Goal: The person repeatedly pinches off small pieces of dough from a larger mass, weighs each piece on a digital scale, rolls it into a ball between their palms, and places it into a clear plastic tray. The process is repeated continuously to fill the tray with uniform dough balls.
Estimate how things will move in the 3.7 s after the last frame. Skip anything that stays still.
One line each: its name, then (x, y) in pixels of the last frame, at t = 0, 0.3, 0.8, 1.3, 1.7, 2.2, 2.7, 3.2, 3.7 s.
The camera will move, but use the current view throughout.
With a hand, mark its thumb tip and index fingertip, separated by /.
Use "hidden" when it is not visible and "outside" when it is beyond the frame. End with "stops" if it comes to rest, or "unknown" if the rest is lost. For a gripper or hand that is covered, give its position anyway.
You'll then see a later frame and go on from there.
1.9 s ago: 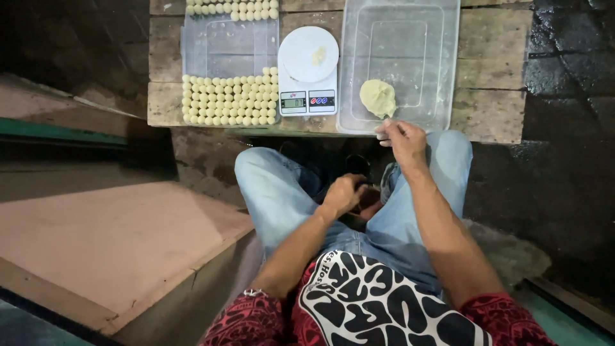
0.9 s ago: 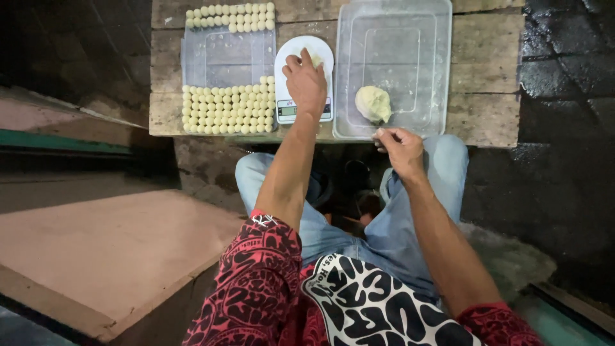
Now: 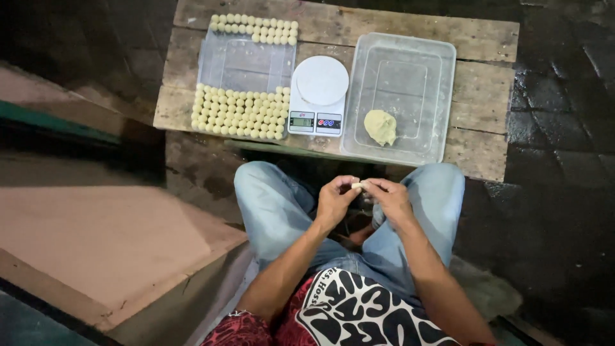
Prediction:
small dough piece: (357, 185) (355, 190) (354, 180) (321, 53) (320, 83) (320, 83) (320, 83) (320, 83) hidden
tiny dough scrap: hidden hidden hidden (357, 186) (358, 183) (362, 176) (366, 168) (379, 125) hidden
left hand: (361, 189)/(358, 179) (359, 192)/(357, 185) (351, 179)/(350, 175) (320, 61)/(314, 55) (333, 153)/(329, 146) (359, 181)/(360, 174) (363, 171)/(361, 165) (377, 126)/(374, 124) (340, 93)/(325, 78)
right hand: (363, 185)/(364, 181) (362, 190)/(363, 187) (362, 185)/(362, 182) (360, 184)/(358, 184) (360, 184)/(359, 180) (364, 176)/(363, 178) (374, 168)/(365, 169) (395, 164)/(381, 164) (392, 165)/(378, 165)

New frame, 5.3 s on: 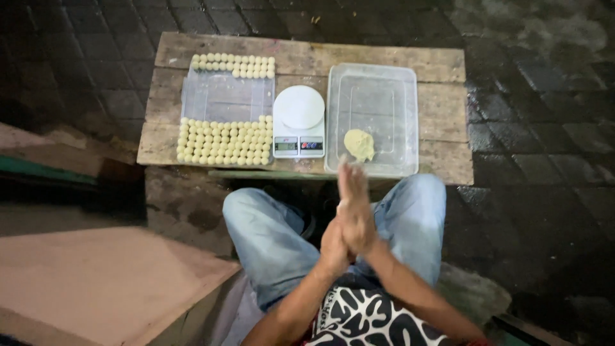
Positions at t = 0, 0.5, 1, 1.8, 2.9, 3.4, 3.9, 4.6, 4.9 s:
left hand: (339, 212)/(350, 215) (321, 205)/(328, 201) (334, 209)/(352, 214) (341, 214)/(337, 198) (256, 126)/(249, 118) (251, 126)/(250, 109) (248, 124)/(251, 105) (361, 186)/(356, 166) (354, 178)/(353, 172)
right hand: (343, 197)/(344, 163) (320, 212)/(325, 180) (345, 235)/(344, 195) (323, 231)/(314, 187) (376, 178)/(378, 167) (375, 178)/(374, 170) (374, 178)/(374, 171) (373, 161)/(381, 155) (371, 157)/(379, 146)

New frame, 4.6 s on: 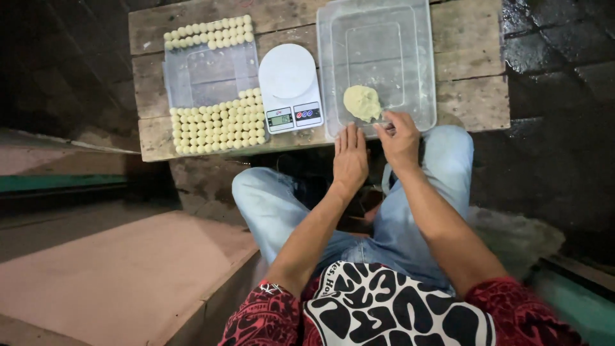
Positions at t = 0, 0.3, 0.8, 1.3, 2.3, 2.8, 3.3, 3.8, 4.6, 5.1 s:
small dough piece: hidden hidden hidden (373, 120) (363, 146) (311, 108) (266, 80) (259, 70) (262, 66) hidden
left hand: (368, 151)/(360, 131) (361, 142)/(359, 135) (358, 142)/(357, 138) (361, 134)/(363, 127) (366, 154)/(360, 139) (315, 110)/(309, 105) (279, 93)/(259, 88) (306, 152)/(304, 148) (271, 67)/(252, 58) (302, 101)/(305, 96)
right hand: (377, 123)/(386, 113) (375, 118)/(382, 104) (370, 116)/(373, 107) (370, 123)/(372, 117) (379, 144)/(370, 140) (396, 137)/(381, 143) (389, 141)/(377, 144) (375, 142)/(371, 144) (371, 142)/(365, 145) (371, 139)/(365, 135)

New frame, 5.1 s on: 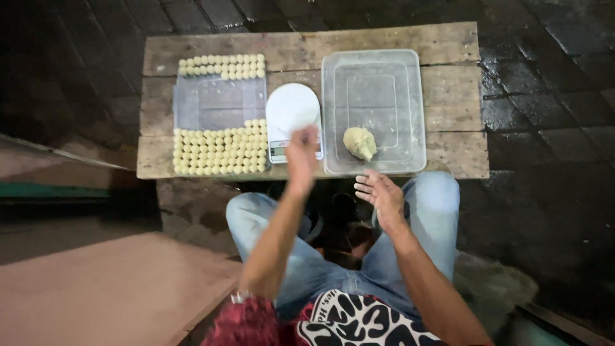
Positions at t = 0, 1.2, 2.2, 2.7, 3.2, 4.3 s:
left hand: (311, 136)/(314, 131) (344, 269)/(366, 220) (349, 256)/(332, 219) (342, 218)/(342, 221) (232, 123)/(228, 120) (241, 125)/(241, 120)
right hand: (372, 176)/(366, 172) (361, 289)/(362, 240) (317, 257)/(318, 211) (399, 180)/(409, 148) (422, 164)/(436, 150) (434, 160)/(436, 154)

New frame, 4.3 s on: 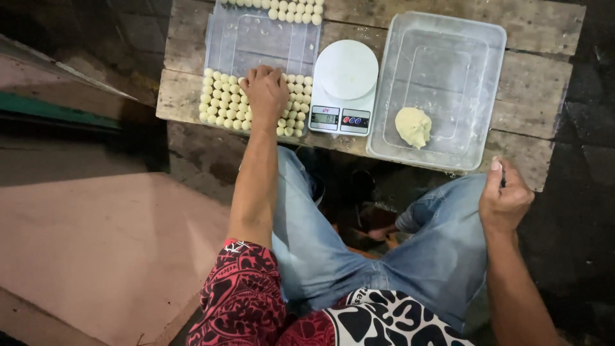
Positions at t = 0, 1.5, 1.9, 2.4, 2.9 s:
left hand: (279, 79)/(280, 72) (391, 163)/(393, 156) (394, 159)/(388, 155) stops
right hand: (498, 165)/(500, 158) (421, 146)/(437, 132) (417, 141)/(428, 133) (422, 138)/(427, 135) (423, 147)/(429, 140)

